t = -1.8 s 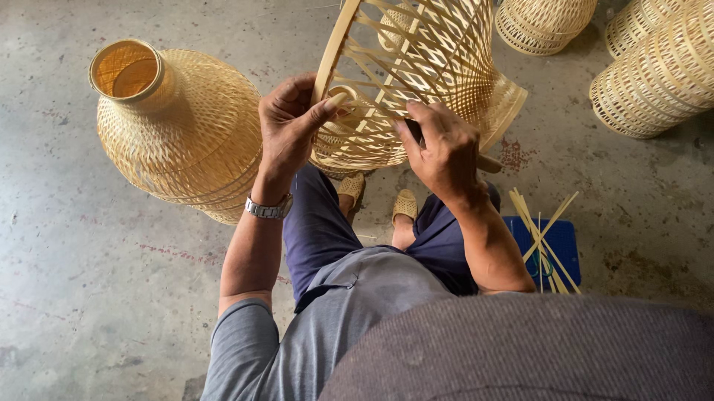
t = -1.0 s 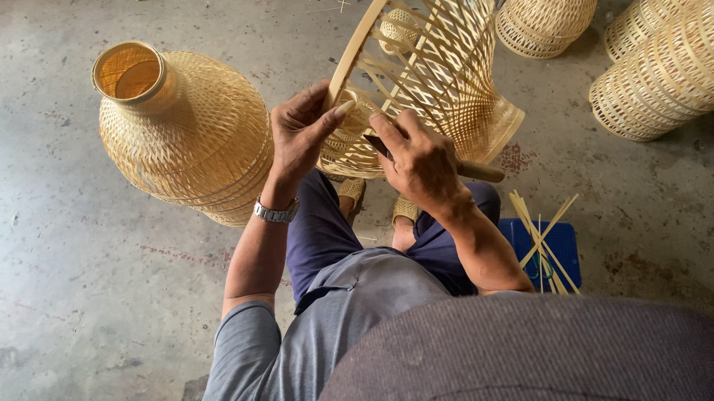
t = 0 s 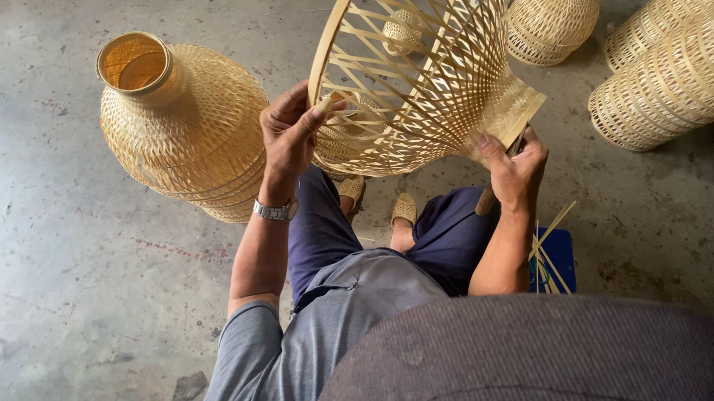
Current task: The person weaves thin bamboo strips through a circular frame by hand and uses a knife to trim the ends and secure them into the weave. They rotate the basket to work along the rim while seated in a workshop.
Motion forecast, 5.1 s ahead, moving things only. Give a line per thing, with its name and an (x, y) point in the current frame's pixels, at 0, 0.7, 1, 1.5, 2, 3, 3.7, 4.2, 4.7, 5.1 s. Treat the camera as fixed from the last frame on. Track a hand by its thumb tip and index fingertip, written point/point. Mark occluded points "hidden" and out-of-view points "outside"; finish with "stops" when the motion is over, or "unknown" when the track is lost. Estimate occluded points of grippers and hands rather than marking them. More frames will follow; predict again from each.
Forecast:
open-weave flared bamboo basket: (418, 80) (441, 78) (443, 79) (443, 81) (441, 81) (425, 94) (409, 164) stops
wooden-handled knife: (501, 173) (515, 175) (514, 175) (507, 176) (507, 179) (456, 148) (447, 174) stops
left hand: (320, 110)/(318, 78) (333, 89)/(346, 69) (340, 90)/(347, 69) (340, 96)/(335, 78) (339, 97)/(335, 81) (371, 88)/(378, 77) (387, 122)/(395, 121) (391, 128)/(402, 125) stops
right hand: (476, 134)/(486, 130) (486, 148)/(503, 146) (484, 152)/(498, 150) (477, 156)/(490, 154) (478, 159)/(489, 163) (415, 127)/(416, 113) (405, 147)/(417, 154) (412, 155)/(421, 164) (405, 151)/(416, 157) (405, 150)/(418, 161)

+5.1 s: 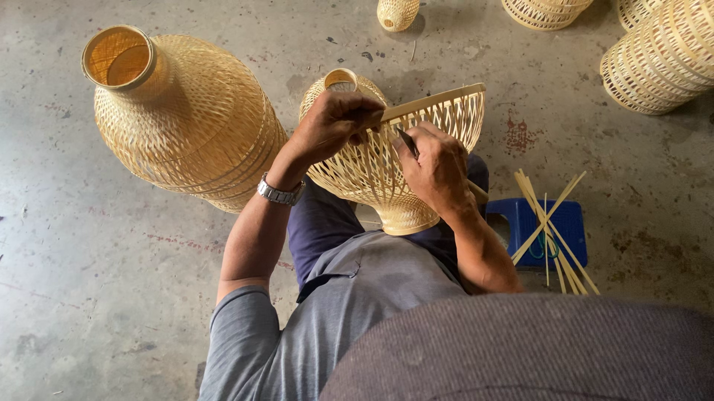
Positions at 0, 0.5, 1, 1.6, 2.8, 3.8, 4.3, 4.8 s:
open-weave flared bamboo basket: (396, 156) (392, 155) (392, 154) (392, 151) (392, 156) (409, 77) (422, 79) (419, 82)
wooden-handled knife: (438, 164) (432, 161) (432, 161) (429, 155) (433, 159) (508, 201) (503, 172) (501, 174)
left hand: (375, 115)/(386, 110) (374, 110)/(383, 104) (371, 112)/(384, 102) (367, 107)/(378, 98) (369, 113)/(379, 107) (309, 83)/(318, 64) (323, 98)/(329, 80) (325, 102)/(324, 79)
right hand: (393, 138)/(408, 149) (392, 133)/(401, 137) (391, 131)/(401, 138) (386, 127)/(398, 133) (392, 129)/(401, 135) (505, 141)/(512, 156) (482, 135)/(490, 146) (482, 132)/(493, 149)

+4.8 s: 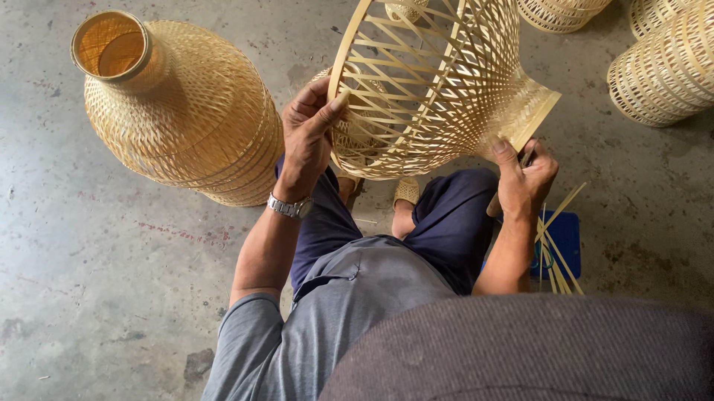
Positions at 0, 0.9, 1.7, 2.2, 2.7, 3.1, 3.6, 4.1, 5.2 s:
wooden-handled knife: (511, 180) (510, 183) (517, 178) (517, 178) (514, 179) (514, 179) (519, 180) (522, 177) (515, 154)
left hand: (340, 99)/(340, 75) (337, 103)/(345, 96) (332, 99)/(354, 67) (343, 100)/(350, 67) (335, 100)/(348, 88) (337, 108)/(349, 93) (356, 106)/(365, 82) (349, 94)/(352, 62) (333, 96)/(343, 79)
right hand: (494, 138)/(503, 155) (493, 152)/(497, 160) (498, 134)/(508, 156) (502, 132)/(512, 158) (495, 134)/(504, 156) (496, 134)/(507, 157) (507, 133)/(516, 151) (506, 125)/(524, 155) (491, 123)/(503, 147)

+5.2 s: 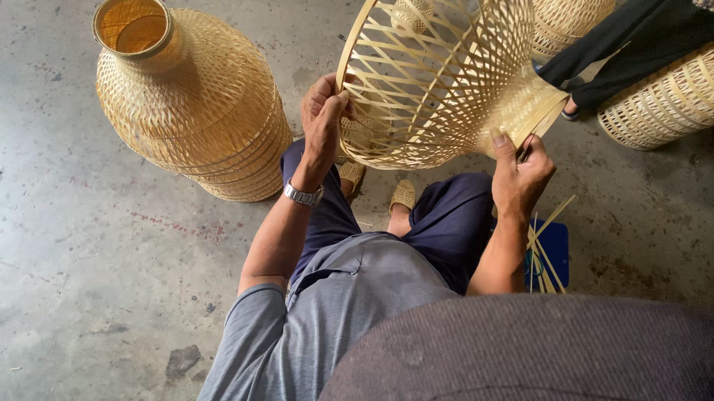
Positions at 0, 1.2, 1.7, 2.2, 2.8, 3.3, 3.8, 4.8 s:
open-weave flared bamboo basket: (444, 78) (445, 76) (443, 79) (445, 84) (442, 90) (443, 95) (437, 98) (436, 98)
wooden-handled knife: (518, 162) (504, 178) (505, 179) (500, 186) (500, 187) (511, 182) (510, 173) (514, 168)
left hand: (342, 93)/(353, 77) (339, 102)/(347, 86) (344, 89)/(340, 63) (352, 101)/(351, 73) (352, 96)/(347, 77) (387, 125)/(388, 96) (388, 136)/(393, 107) (387, 131)/(395, 117)
right hand: (497, 130)/(506, 154) (497, 138)/(501, 159) (493, 146)/(497, 156) (491, 159)/(495, 175) (484, 163)/(488, 178) (489, 159)/(502, 183) (486, 153)/(505, 172) (476, 141)/(498, 156)

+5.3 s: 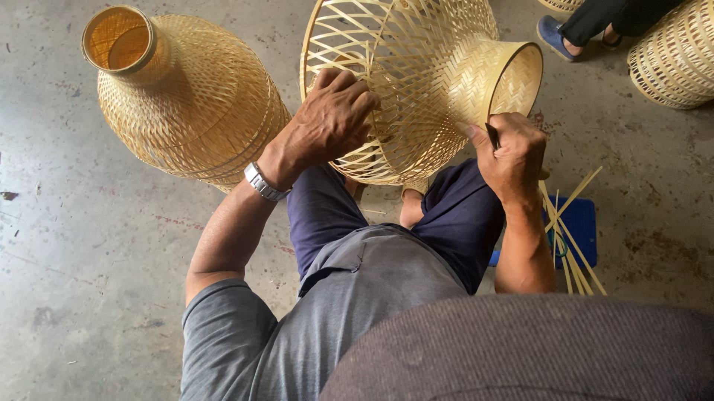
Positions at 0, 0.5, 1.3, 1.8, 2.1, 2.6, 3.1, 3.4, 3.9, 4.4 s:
wooden-handled knife: (509, 149) (505, 150) (503, 142) (509, 152) (508, 159) (508, 164) (511, 164) (511, 166) (514, 163) (502, 169)
left hand: (369, 122)/(373, 104) (367, 116)/(372, 108) (352, 109)/(343, 83) (297, 79)/(311, 58) (308, 81)/(314, 58) (308, 87)/(315, 62) (313, 94)/(318, 63) (314, 91)/(322, 64) (317, 92)/(321, 60) (305, 91)/(319, 60)
right hand: (465, 123)/(491, 137) (463, 126)/(488, 137) (472, 125)/(493, 141) (479, 130)/(495, 146) (479, 135)/(492, 146) (481, 141)/(491, 149) (482, 142)/(493, 150) (482, 143)/(493, 150) (486, 141)/(495, 153) (479, 143)/(485, 150)

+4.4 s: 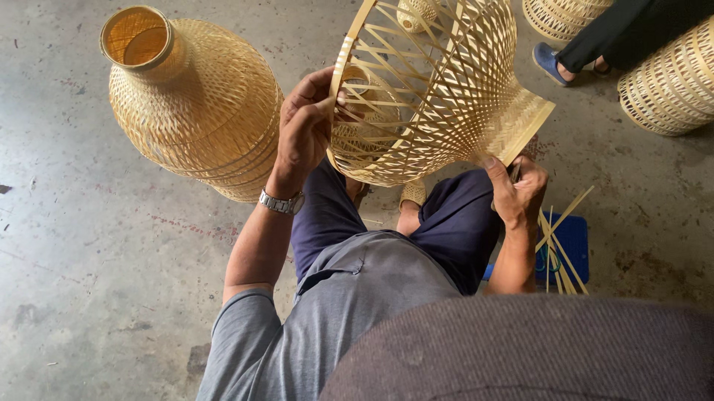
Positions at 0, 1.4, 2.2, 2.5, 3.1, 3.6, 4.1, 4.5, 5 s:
open-weave flared bamboo basket: (433, 89) (411, 58) (411, 53) (401, 52) (416, 66) stops
wooden-handled knife: (509, 183) (439, 199) (422, 165) (454, 180) (510, 145) (460, 144) (457, 142) (455, 138) (457, 134)
left hand: (327, 96)/(341, 68) (364, 106)/(357, 82) (364, 114)/(354, 87) (351, 111)/(342, 85) (308, 91)/(308, 61) (317, 96)/(318, 64) (313, 93)/(314, 62) (313, 94)/(316, 65) (304, 90)/(309, 60)
right hand: (487, 156)/(492, 163) (440, 147)/(418, 134) (394, 124)/(416, 86) (437, 112)/(452, 82) (467, 124)/(506, 97) (404, 132)/(423, 96) (405, 130)/(421, 101) (401, 126)/(423, 96) (406, 127)/(426, 92)

